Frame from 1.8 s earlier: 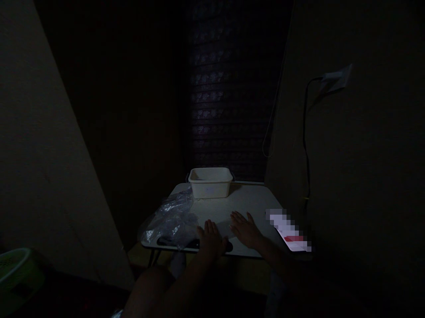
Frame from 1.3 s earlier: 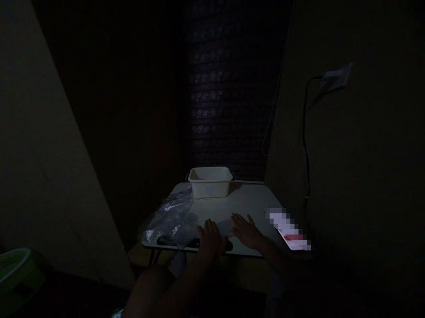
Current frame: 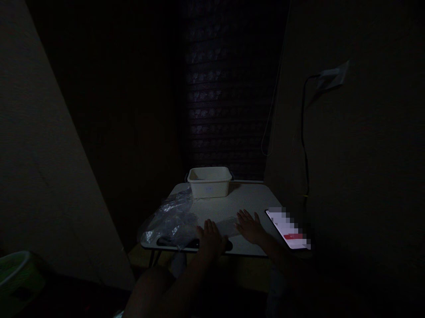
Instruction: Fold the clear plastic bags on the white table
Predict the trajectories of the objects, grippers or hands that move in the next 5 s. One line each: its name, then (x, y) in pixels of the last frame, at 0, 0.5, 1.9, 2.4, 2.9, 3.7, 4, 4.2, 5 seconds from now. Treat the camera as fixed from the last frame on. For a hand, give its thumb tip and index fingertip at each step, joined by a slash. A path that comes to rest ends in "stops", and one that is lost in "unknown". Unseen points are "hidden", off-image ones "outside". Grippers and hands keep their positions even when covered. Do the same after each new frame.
clear plastic bag: (226, 227) (224, 228) (231, 227) (230, 218) (232, 221) (230, 222) (230, 225) (230, 225) (232, 221)
left hand: (225, 235)/(214, 223) (226, 234)/(214, 223) (236, 239)/(233, 240) (223, 214)/(226, 216) (226, 215)/(227, 218) (228, 219)/(227, 223) (229, 221)/(229, 223) (229, 222)/(229, 223) (225, 219)/(225, 221)
right hand: (236, 225)/(236, 215) (229, 232)/(222, 222) (247, 220)/(242, 209) (247, 204)/(238, 208) (233, 218)/(231, 215) (234, 210)/(228, 214) (232, 212)/(226, 217) (231, 213)/(226, 217) (234, 219)/(232, 217)

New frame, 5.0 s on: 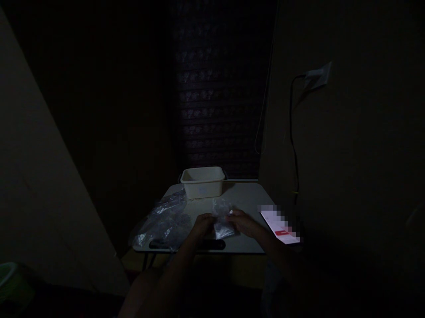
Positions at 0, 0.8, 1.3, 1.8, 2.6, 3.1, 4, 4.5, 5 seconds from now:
clear plastic bag: (224, 221) (224, 227) (226, 236) (227, 243) stops
left hand: (217, 219)/(217, 221) (215, 219)/(217, 222) (235, 248)/(225, 221) unknown
right hand: (226, 219)/(224, 217) (231, 215)/(228, 212) (227, 227)/(222, 218) (224, 236)/(221, 224) unknown

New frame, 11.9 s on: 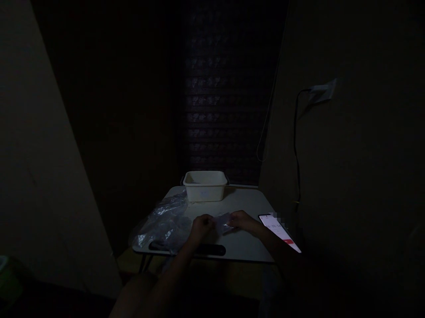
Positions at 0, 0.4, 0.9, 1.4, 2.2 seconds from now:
clear plastic bag: (223, 224) (230, 232) (225, 197) (214, 180) (214, 193)
left hand: (215, 223)/(216, 225) (217, 224)/(220, 222) (204, 204)/(205, 193) (197, 193)/(198, 192) (196, 202)/(197, 201)
right hand: (227, 224)/(226, 223) (230, 227)/(227, 227) (228, 193)/(225, 195) (217, 175)/(215, 177) (217, 185)/(213, 184)

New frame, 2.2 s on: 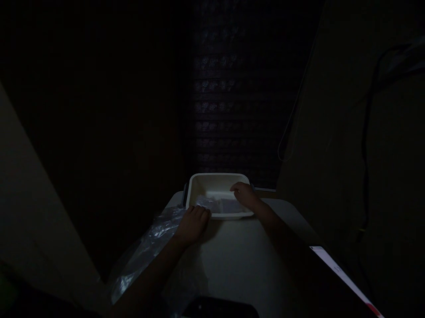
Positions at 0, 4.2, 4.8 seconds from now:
clear plastic bag: hidden (219, 254) (224, 261)
left hand: (207, 220)/(209, 217) (197, 238)/(205, 237) (217, 256)/(212, 239)
right hand: (236, 194)/(230, 192) (243, 277)/(242, 267) (248, 264)/(240, 257)

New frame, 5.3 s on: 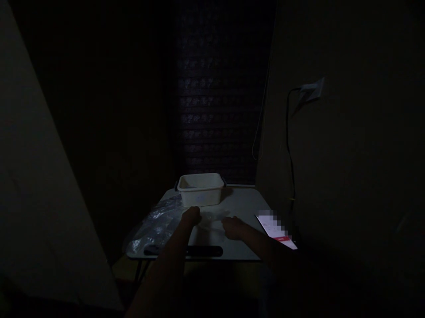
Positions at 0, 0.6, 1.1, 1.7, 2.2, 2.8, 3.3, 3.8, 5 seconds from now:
clear plastic bag: (211, 228) (211, 226) (213, 226) (216, 227) (219, 226) (219, 228) (220, 227) (216, 227) (213, 227)
left hand: (198, 217)/(198, 216) (197, 218)/(195, 219) (218, 241)/(216, 228) (221, 241)/(223, 232) (214, 235)/(206, 223) (226, 245)/(221, 230) (229, 243)/(226, 236) (228, 251)/(226, 235) (226, 248)/(223, 234)
right hand: (227, 233)/(225, 229) (232, 231)/(232, 231) (236, 235)/(231, 231) (227, 231)/(222, 226) (234, 234)/(234, 228) (230, 242)/(225, 230) (238, 225)/(235, 224) (235, 218)/(231, 213) (228, 213)/(225, 212)

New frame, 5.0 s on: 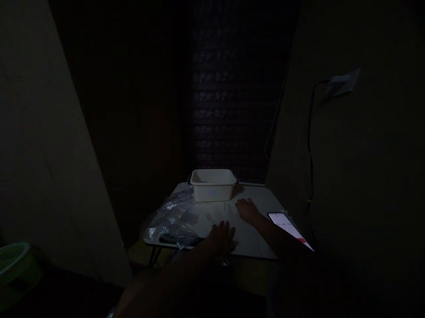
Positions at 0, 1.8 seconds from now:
left hand: (238, 243)/(235, 229) (263, 266)/(262, 260)
right hand: (240, 209)/(236, 208) (251, 212)/(249, 212)

